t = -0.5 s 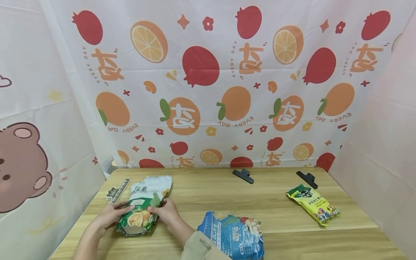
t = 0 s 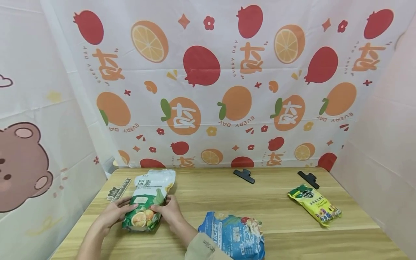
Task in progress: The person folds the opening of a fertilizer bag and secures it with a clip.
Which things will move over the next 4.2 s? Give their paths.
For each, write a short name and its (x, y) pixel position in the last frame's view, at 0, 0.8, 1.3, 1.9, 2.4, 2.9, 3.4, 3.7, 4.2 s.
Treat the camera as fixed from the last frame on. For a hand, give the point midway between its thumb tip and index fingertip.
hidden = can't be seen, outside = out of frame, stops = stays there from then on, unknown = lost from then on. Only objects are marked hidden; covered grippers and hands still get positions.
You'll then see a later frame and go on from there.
green and white fertilizer bag: (148, 199) (151, 192) (151, 191) (151, 191) (149, 192) (148, 195) stops
left hand: (121, 201) (125, 194) (126, 193) (125, 193) (122, 196) (122, 188) (115, 177) stops
right hand: (145, 203) (148, 196) (150, 195) (151, 193) (150, 194) (148, 196) (150, 181) stops

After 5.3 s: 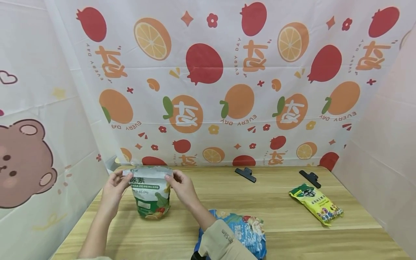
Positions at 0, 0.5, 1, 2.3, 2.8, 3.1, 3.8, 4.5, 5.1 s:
left hand: (118, 173) (122, 180) (126, 179) (127, 178) (134, 183) (136, 184) (135, 184) (139, 181) (138, 181)
right hand: (154, 175) (153, 180) (148, 179) (150, 179) (147, 183) (146, 184) (146, 185) (144, 180) (144, 180)

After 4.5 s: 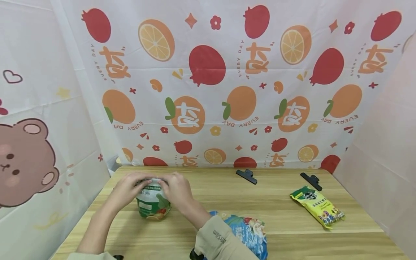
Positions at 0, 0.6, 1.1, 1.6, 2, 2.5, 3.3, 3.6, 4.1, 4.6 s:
left hand: (141, 181) (139, 181) (132, 180) (130, 180) (137, 184) (136, 184) (137, 184) (137, 185) (138, 184) (140, 183)

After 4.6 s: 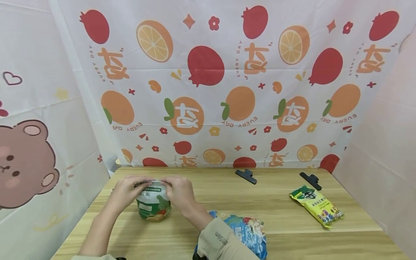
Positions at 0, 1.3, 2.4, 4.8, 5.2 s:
piano-key patterned clip: hidden hidden (118, 198) hidden (120, 161)
left hand: (140, 184) (124, 183) (111, 169) unknown

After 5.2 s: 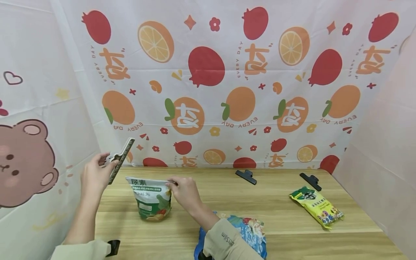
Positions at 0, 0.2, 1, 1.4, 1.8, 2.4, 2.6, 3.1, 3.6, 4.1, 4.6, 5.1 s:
piano-key patterned clip: (120, 160) (124, 155) (142, 159) (149, 171) (151, 175) (151, 180) stops
left hand: (99, 157) (102, 150) (121, 157) (128, 169) (134, 174) (137, 178) (138, 179) (141, 180) (142, 180) (143, 179) (134, 173) (121, 188)
right hand: (153, 183) (153, 183) (154, 183) (154, 183) (154, 183) (157, 188) (158, 187) (161, 186) (162, 187) (162, 187) (157, 189) (152, 198)

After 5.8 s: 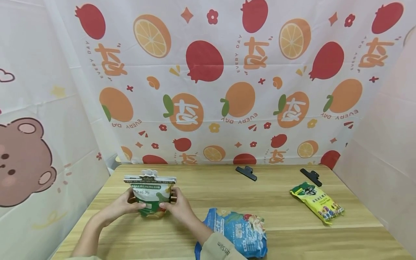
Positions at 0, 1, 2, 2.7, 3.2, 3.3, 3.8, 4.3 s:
piano-key patterned clip: (150, 178) (152, 174) (159, 167) (161, 171) (161, 176) (161, 178) (162, 181) (162, 183)
left hand: (132, 195) (133, 192) (135, 194) (133, 200) (133, 201) stops
right hand: (152, 198) (155, 196) (157, 196) (157, 199) (155, 202) (155, 202) (153, 205) (152, 206)

